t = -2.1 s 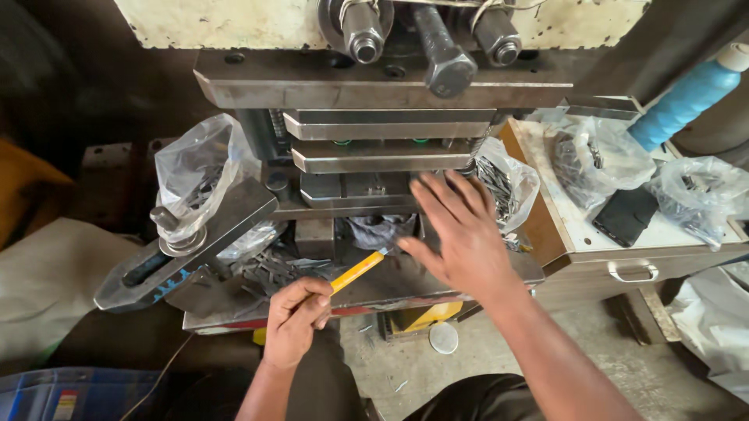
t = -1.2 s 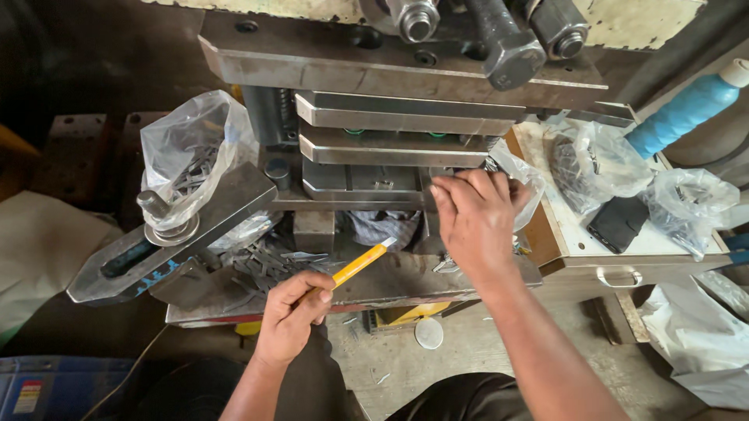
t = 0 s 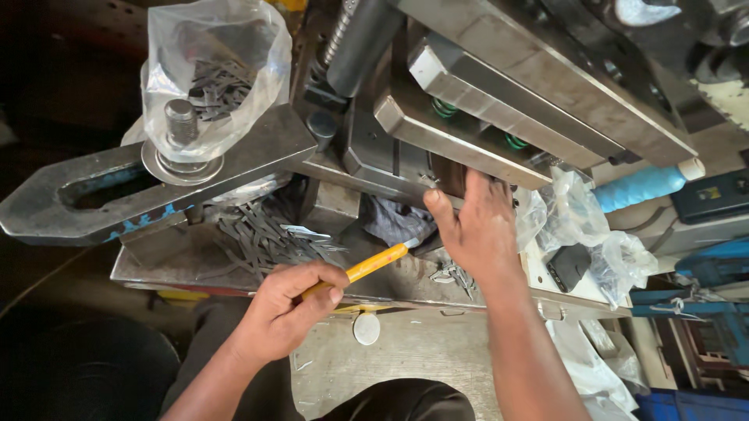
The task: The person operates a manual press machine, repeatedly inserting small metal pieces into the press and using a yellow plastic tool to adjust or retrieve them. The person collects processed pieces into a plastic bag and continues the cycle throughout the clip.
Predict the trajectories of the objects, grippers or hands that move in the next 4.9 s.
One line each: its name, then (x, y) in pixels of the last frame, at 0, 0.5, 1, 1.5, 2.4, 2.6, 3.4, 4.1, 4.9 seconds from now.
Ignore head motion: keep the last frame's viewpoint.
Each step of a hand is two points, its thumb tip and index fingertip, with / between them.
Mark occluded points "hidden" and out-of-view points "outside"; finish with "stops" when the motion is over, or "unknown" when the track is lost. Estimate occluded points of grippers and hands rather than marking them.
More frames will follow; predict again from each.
yellow plastic tool with metal tip: (365, 268) (355, 270) (347, 269) (342, 264) (346, 265) (346, 265) (345, 266) (357, 260) (365, 262)
small thin metal strip: hidden hidden hidden hidden hidden hidden (438, 285) (480, 206) hidden
left hand: (336, 294)/(341, 291) (324, 298)/(330, 291) (315, 297)/(318, 288) (308, 289)/(315, 282) (317, 289)/(322, 283) (317, 288)/(322, 281) (316, 289)/(322, 282) (332, 283)/(340, 279) (344, 286)/(349, 283)
right hand: (429, 194)/(468, 152) (410, 198)/(459, 155) (502, 296)/(507, 283) (460, 295)/(469, 297) (440, 292)/(447, 295) (441, 290)/(446, 292) (440, 297)/(450, 302) (466, 246)/(479, 219) (412, 180)/(454, 136)

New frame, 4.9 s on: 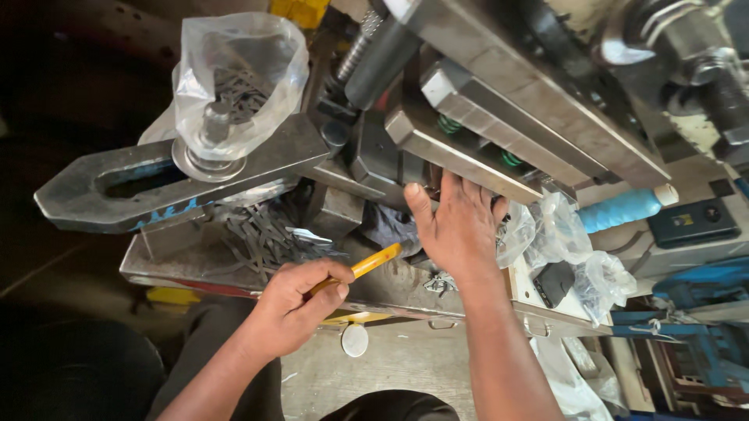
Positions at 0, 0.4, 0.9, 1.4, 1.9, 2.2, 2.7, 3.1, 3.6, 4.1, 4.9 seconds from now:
yellow plastic tool with metal tip: (364, 267) (364, 266) (364, 265) (361, 262) (414, 173) (421, 170) (421, 170) (381, 240) (356, 227) stops
left hand: (342, 289)/(348, 287) (343, 289)/(348, 291) (340, 290)/(346, 289) (337, 285)/(344, 283) (402, 186)/(409, 186) (412, 180)/(418, 181) (416, 186)/(423, 185) (364, 275)/(370, 268) (337, 267)/(341, 261) stops
right hand: (411, 191)/(451, 153) (412, 195)/(446, 150) (423, 197)/(460, 159) (424, 195)/(458, 160) (408, 207)/(455, 164) (409, 207)/(450, 164) (414, 208)/(450, 160) (407, 202)/(451, 154) (417, 206)/(465, 161) (419, 214)/(475, 166) (417, 213)/(469, 164)

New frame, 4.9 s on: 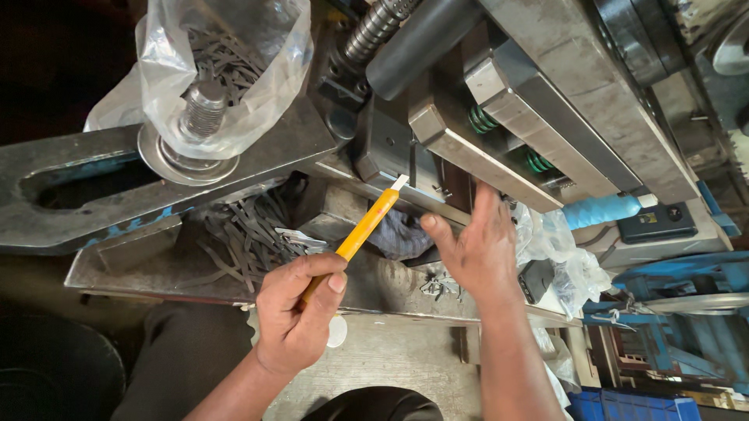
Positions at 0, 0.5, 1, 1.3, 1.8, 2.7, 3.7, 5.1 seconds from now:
yellow plastic tool with metal tip: (360, 234) (360, 233) (359, 234) (354, 236) (358, 233) (361, 192) (360, 164) (384, 169)
left hand: (339, 279)/(342, 268) (339, 278)/(341, 266) (337, 279)/(340, 267) (333, 281)/(335, 269) (336, 275)/(340, 266) (337, 228)/(347, 223) (325, 179)/(334, 166) (360, 178)/(369, 170)
right hand: (424, 217)/(482, 166) (411, 209)/(469, 163) (407, 210)/(469, 158) (402, 210)/(466, 159) (421, 209)/(481, 161) (392, 219)/(447, 152) (381, 202)/(407, 152) (382, 211)/(417, 141)

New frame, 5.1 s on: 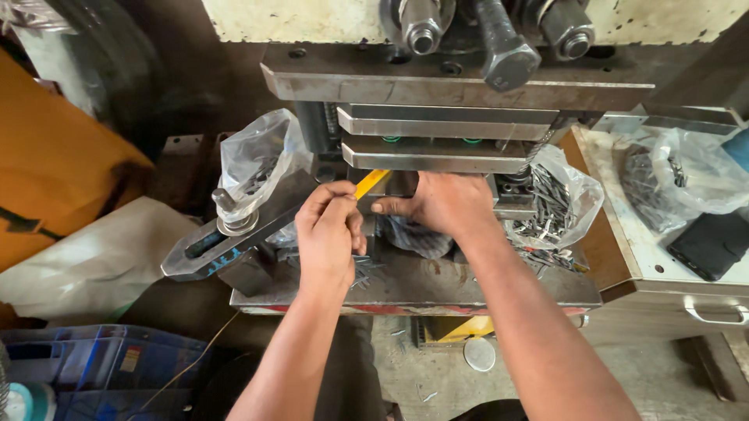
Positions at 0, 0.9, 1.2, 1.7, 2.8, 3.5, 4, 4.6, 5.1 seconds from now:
yellow plastic tool with metal tip: (365, 186) (375, 199) (330, 241) (157, 143) (161, 151) (166, 150) (166, 150) (165, 152) hidden
left hand: (349, 198)/(355, 191) (365, 225)/(369, 219) (313, 281)/(313, 270) (148, 171)/(147, 168) (163, 169)/(157, 166) (167, 170)/(162, 167) (168, 170)/(163, 168) (165, 168)/(161, 165) (162, 176)/(178, 190)
right hand: (373, 215)/(397, 155) (377, 215)/(402, 167) (378, 214)/(402, 166) (388, 206)/(386, 189) (394, 212)/(402, 172) (397, 194)/(398, 187) (366, 225)/(376, 164) (381, 210)/(402, 147) (395, 215)/(407, 186)

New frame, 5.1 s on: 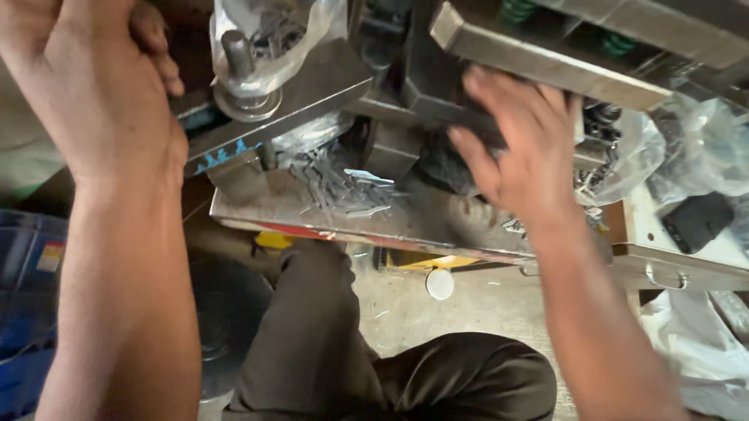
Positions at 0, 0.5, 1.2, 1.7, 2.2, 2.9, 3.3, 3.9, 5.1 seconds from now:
small thin metal strip: hidden (392, 207) (414, 203) (452, 195) hidden hidden hidden hidden hidden
left hand: outside/(143, 23) outside/(147, 28) outside outside outside outside outside outside outside
right hand: (456, 137)/(481, 101) (401, 215)/(410, 205) (429, 213)/(434, 210) (461, 217)/(463, 206) (446, 134)/(490, 74) (442, 111)/(489, 54) (452, 125)/(505, 39) (426, 135)/(473, 32) (452, 142)/(522, 75)

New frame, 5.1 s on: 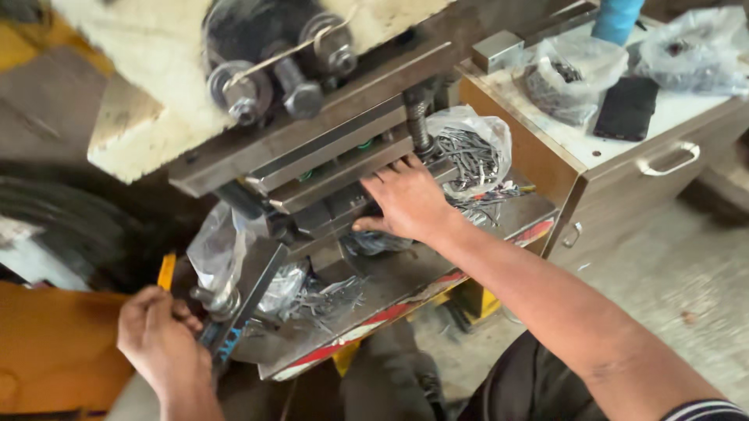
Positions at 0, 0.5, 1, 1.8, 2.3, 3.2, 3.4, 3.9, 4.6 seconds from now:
yellow plastic tool with metal tip: (165, 276) (162, 280) (162, 278) (162, 274) (159, 273) (300, 227) (309, 219) (307, 228) (319, 212)
left hand: (165, 296)/(162, 289) (167, 283)/(172, 287) (213, 280)/(206, 281) (159, 291)/(154, 286) (160, 291)/(158, 286) (294, 250)/(294, 239) (301, 234)/(304, 228) (301, 253)/(301, 246) (310, 226)/(314, 220)
right hand: (359, 229)/(361, 170) (442, 398)/(434, 374) (489, 401)/(485, 388) (463, 403)/(456, 377) (461, 411)/(452, 382) (457, 416)/(445, 393) (449, 418)/(435, 396) (418, 347)/(410, 328) (339, 231)/(332, 177)

